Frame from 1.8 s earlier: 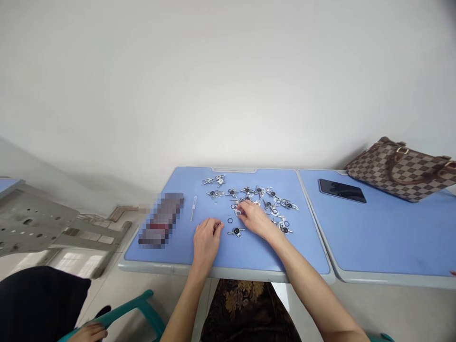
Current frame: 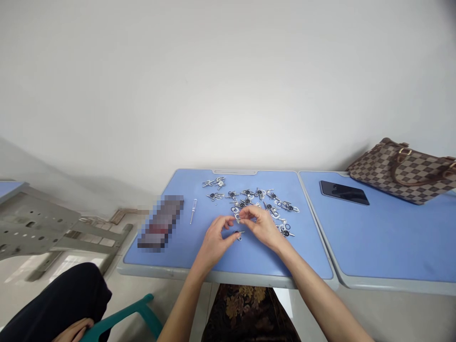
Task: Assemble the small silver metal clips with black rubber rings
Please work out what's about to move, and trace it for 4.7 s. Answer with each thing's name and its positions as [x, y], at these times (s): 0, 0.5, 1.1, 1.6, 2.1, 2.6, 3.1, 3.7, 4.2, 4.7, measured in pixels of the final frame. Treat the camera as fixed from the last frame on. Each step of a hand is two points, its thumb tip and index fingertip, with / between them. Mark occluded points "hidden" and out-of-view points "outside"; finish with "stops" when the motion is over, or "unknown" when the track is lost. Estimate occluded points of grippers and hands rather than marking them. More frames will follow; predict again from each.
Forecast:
black rubber ring: hidden hidden hidden hidden [230, 223] [245, 222] [243, 234] [238, 233] hidden hidden
left hand: [238, 232]/[238, 221] [235, 236]/[240, 227] [234, 236]/[239, 229] [237, 235]/[240, 232] [237, 240]/[239, 239] stops
right hand: [242, 221]/[240, 219] [241, 229]/[236, 234] [242, 230]/[237, 232] [249, 216]/[246, 214] [232, 224]/[230, 223] [245, 222]/[244, 224] [247, 232]/[243, 236] [243, 234]/[239, 231] [246, 236]/[241, 234] [246, 237]/[243, 237]

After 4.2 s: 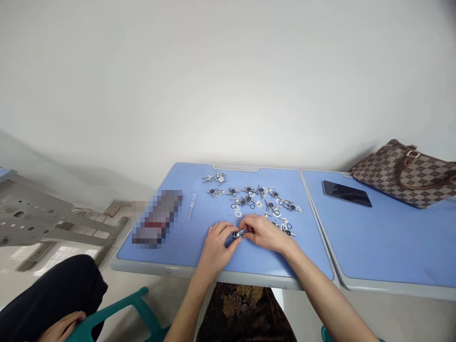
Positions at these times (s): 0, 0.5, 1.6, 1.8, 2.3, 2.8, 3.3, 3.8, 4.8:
silver diamond-shaped cover plate: [238, 214] [238, 214] [245, 213] [241, 218] [232, 217] [247, 219] [240, 230] [238, 232] [238, 233]
left hand: [238, 237]/[240, 233] [237, 236]/[238, 235] [231, 237]/[239, 226] [231, 225]/[235, 219] [230, 220]/[232, 224] [237, 232]/[238, 227] [237, 235]/[239, 233] stops
right hand: [246, 234]/[241, 233] [246, 236]/[244, 236] [246, 212]/[244, 211] [241, 217]/[241, 215] [240, 211]/[240, 218] [246, 219]/[247, 218] [244, 227]/[239, 230] [244, 231]/[241, 234] [244, 238]/[245, 242]

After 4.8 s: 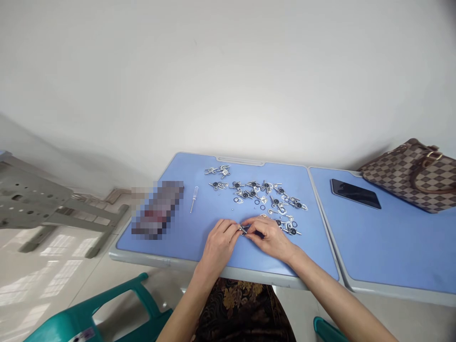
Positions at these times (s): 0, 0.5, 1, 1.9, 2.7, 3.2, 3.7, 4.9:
right hand: [247, 234]/[248, 238] [246, 234]/[246, 229] [244, 234]/[242, 231] [247, 229]/[246, 228] [248, 227]/[247, 230] [248, 229]/[248, 231] [248, 229]/[248, 231] [245, 230]/[242, 235]

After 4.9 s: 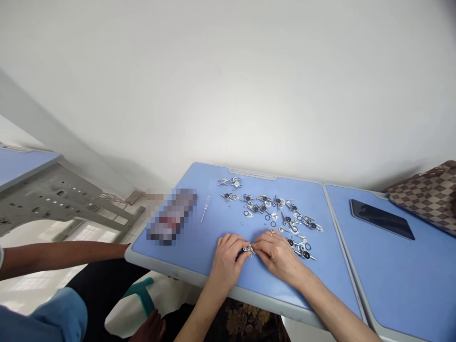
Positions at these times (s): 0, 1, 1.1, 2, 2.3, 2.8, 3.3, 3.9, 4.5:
right hand: [254, 246]/[252, 251] [259, 251]/[256, 251] [258, 252]/[256, 253] [259, 252]/[257, 253] [259, 252]/[258, 253] [259, 253]/[258, 253] [260, 253]/[259, 254] [243, 222]/[243, 223] [260, 226]/[255, 228]

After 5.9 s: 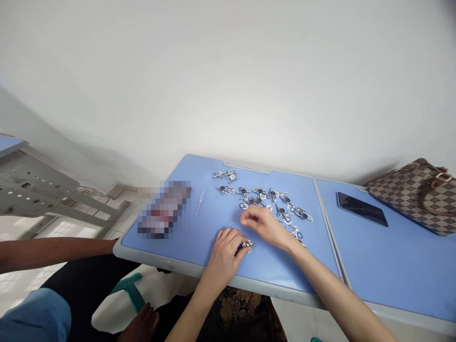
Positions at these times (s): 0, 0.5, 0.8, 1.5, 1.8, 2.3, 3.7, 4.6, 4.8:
small clear-handled screwdriver: [200, 200] [200, 200] [200, 200] [200, 200] [197, 194] [261, 214] [256, 224] [254, 231] [255, 231]
right hand: [241, 219]/[240, 224] [248, 239]/[250, 242] [248, 241]/[251, 241] [212, 201]/[215, 204] [196, 198]/[199, 196] [260, 213]/[259, 208] [255, 223]/[257, 228] [249, 235]/[246, 230] [251, 236]/[243, 224]

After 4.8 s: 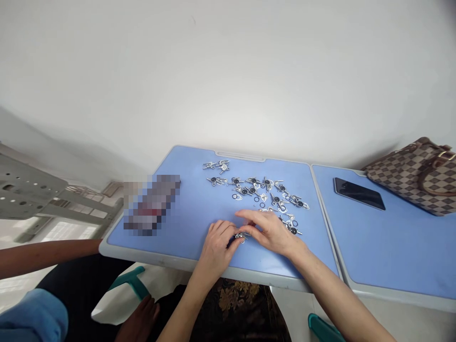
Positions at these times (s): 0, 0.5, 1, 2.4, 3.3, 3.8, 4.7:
right hand: [243, 228]/[234, 216] [247, 226]/[239, 220] [251, 225]/[237, 216] [246, 229]/[246, 226] [246, 225]/[238, 224] [251, 219]/[239, 214] [242, 224]/[240, 219]

